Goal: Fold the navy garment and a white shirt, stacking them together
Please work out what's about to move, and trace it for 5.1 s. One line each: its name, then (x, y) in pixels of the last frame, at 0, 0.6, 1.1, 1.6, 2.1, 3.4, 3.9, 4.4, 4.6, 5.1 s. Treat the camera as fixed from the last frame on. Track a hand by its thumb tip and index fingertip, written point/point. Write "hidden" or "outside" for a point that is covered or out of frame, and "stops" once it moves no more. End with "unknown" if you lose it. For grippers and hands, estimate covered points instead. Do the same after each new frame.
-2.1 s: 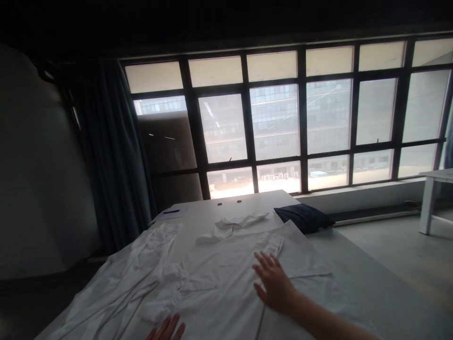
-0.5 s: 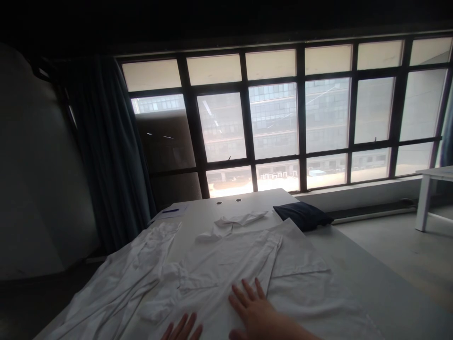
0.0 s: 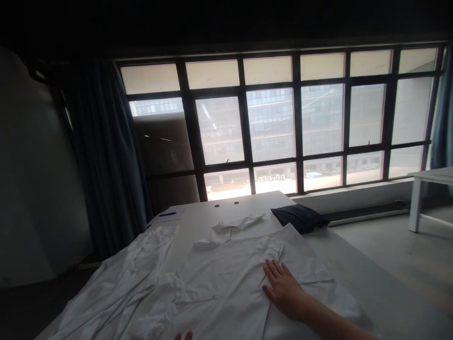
white shirt: (241, 281) (249, 288) (251, 284) (248, 284) (246, 282) (246, 280) (246, 281) (247, 284) (247, 287) (251, 287)
right hand: (263, 288)/(263, 267) (248, 290)/(245, 272) (274, 260)/(275, 247) (277, 257)/(280, 245) (282, 254)/(285, 244) unknown

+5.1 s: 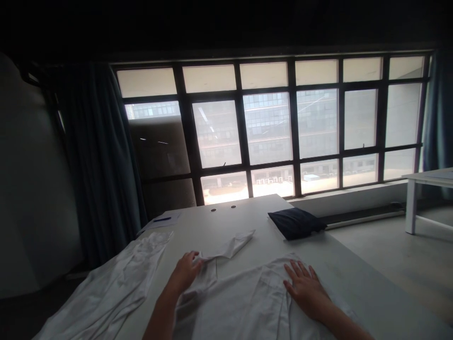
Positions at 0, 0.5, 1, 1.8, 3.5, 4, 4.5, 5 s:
white shirt: (246, 298) (248, 301) (247, 305) (246, 303) (243, 307) (246, 307) (245, 296) (238, 289)
left hand: (200, 262)/(199, 260) (209, 271)/(207, 253) (208, 268)/(207, 271) (210, 263)/(212, 270) (187, 302)/(184, 300) (189, 301)/(185, 299) (190, 270)/(182, 280) (182, 270)/(185, 266)

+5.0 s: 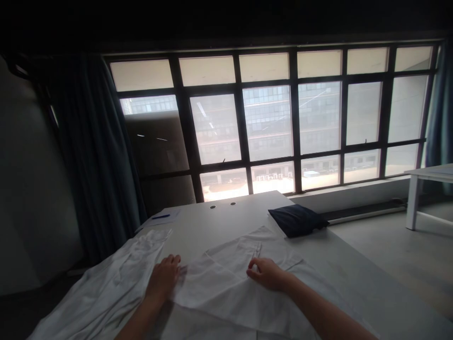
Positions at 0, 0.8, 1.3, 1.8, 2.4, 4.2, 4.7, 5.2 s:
white shirt: (237, 288) (241, 297) (240, 296) (244, 293) (244, 291) (243, 301) stops
left hand: (179, 268)/(182, 264) (208, 286)/(206, 271) (206, 288)/(205, 271) (206, 257)/(210, 253) (204, 252)/(205, 253) (174, 283)/(169, 294) (179, 283)/(183, 279) (207, 290)/(206, 269)
right hand: (248, 273)/(250, 270) (291, 288)/(296, 294) (304, 303)/(301, 294) (307, 316)/(294, 303) (308, 312)/(296, 310) unknown

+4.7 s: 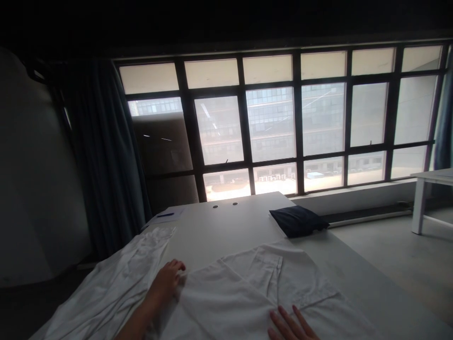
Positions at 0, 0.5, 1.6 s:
left hand: (183, 277)/(187, 274) (209, 285)/(209, 266) (202, 325)/(195, 295)

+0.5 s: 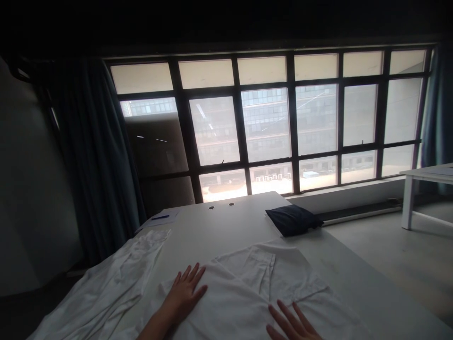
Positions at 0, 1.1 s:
left hand: (206, 287)/(205, 267) (198, 327)/(191, 298)

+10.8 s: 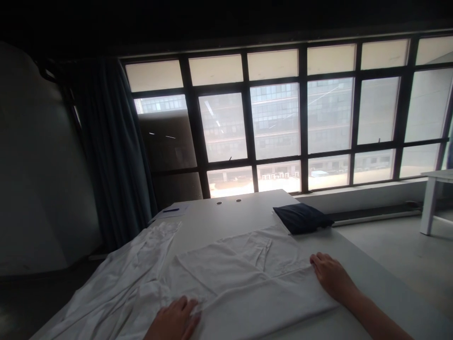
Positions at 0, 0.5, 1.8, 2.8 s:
left hand: (195, 319)/(198, 306) (229, 289)/(227, 295) stops

